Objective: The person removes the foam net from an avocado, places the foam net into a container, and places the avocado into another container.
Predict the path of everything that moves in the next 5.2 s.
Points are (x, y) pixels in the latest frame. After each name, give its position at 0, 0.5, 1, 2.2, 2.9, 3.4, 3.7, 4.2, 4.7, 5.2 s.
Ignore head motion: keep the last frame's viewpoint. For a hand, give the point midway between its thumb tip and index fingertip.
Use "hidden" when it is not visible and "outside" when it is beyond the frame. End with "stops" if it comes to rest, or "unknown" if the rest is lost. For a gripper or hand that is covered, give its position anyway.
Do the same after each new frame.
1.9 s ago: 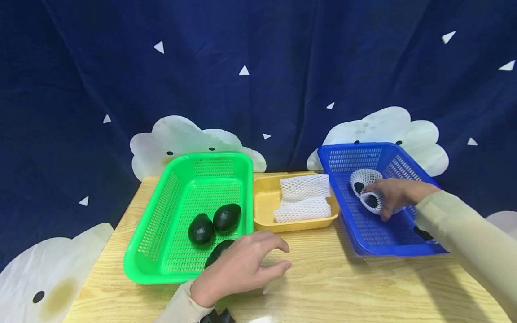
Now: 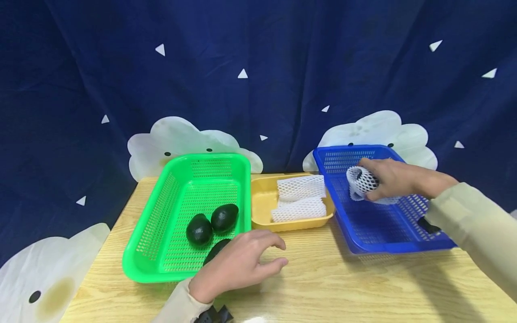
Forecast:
dark green avocado: (368, 181) (362, 185) (354, 196) (318, 254) (310, 273) (307, 279) stops
white foam net sleeve: (364, 181) (359, 185) (352, 196) (315, 253) (309, 273) (308, 279) (308, 280) (305, 280) stops
left hand: (288, 255) (286, 250) (286, 247) (287, 251) (291, 263) (305, 286) (303, 287) (291, 281) (288, 283) (286, 280)
right hand: (361, 184) (353, 187) (344, 197) (311, 254) (302, 275) (301, 282) (300, 282) (298, 280) (301, 280) (305, 281)

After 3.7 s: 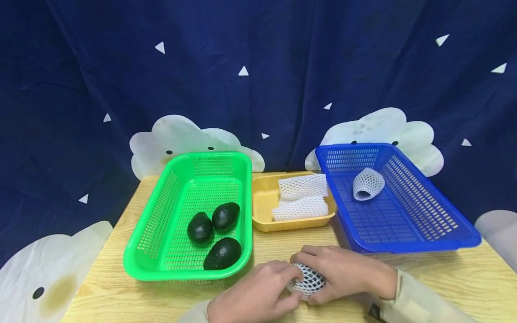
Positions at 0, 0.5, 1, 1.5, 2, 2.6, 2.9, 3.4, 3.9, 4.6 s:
left hand: (303, 287) (291, 281) (288, 283) (286, 279) (287, 278) (291, 278) (291, 279) (291, 279) (295, 280) (298, 286)
right hand: (300, 282) (299, 280) (301, 280) (305, 281) (303, 282) (303, 280) (309, 277) (312, 281) (310, 283) (307, 285)

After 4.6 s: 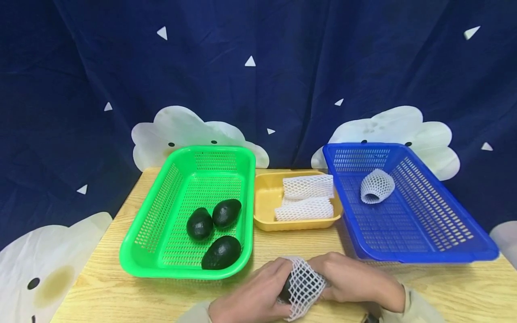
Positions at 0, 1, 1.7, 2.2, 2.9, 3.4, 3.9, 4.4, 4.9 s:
dark green avocado: (299, 285) (296, 290) (296, 291) (295, 292) (293, 292) (292, 291) (290, 290) (288, 286) (287, 286)
white foam net sleeve: (305, 286) (306, 289) (307, 289) (307, 291) (306, 290) (307, 290) (308, 285) (308, 278) (310, 275)
right hand: (307, 291) (308, 292) (307, 293) (305, 293) (299, 286) (303, 281) (305, 277) (307, 273) (308, 271)

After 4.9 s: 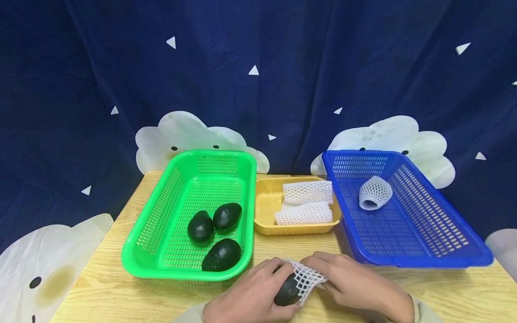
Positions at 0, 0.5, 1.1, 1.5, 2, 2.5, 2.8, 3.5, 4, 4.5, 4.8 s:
dark green avocado: (286, 288) (286, 288) (287, 292) (286, 289) (283, 284) (278, 278) (273, 273) (264, 264) (256, 256) (242, 244) (234, 238)
left hand: (298, 290) (299, 291) (303, 295) (302, 290) (297, 285) (292, 277) (286, 271) (278, 263) (269, 253) (255, 240) (247, 235)
right hand: (307, 274) (313, 271) (320, 266) (321, 264) stops

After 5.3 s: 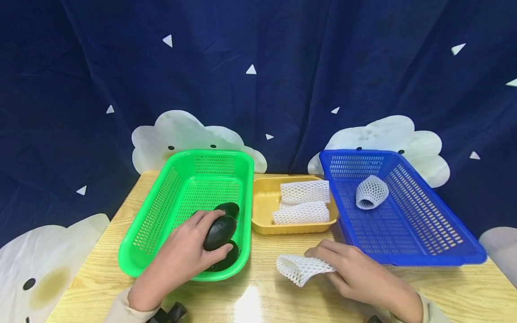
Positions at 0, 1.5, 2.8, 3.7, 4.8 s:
dark green avocado: (219, 232) (185, 227) (180, 236) (181, 245) (181, 247)
left hand: (230, 230) (192, 226) (189, 240) (186, 254) (188, 256)

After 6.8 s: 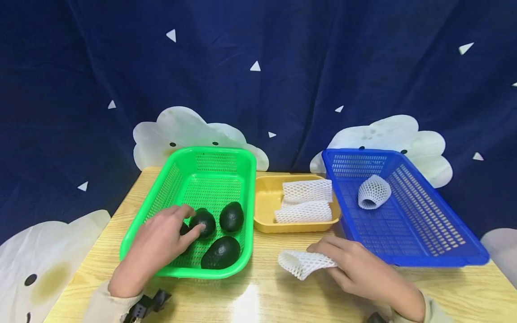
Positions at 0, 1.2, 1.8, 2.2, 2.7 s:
white foam net sleeve: (308, 264) (310, 209) (302, 202) (294, 196) (292, 192)
left hand: (201, 222) (213, 226) (214, 228) (216, 230) (223, 234)
right hand: (319, 257) (322, 206) (313, 198) (304, 193) (300, 188)

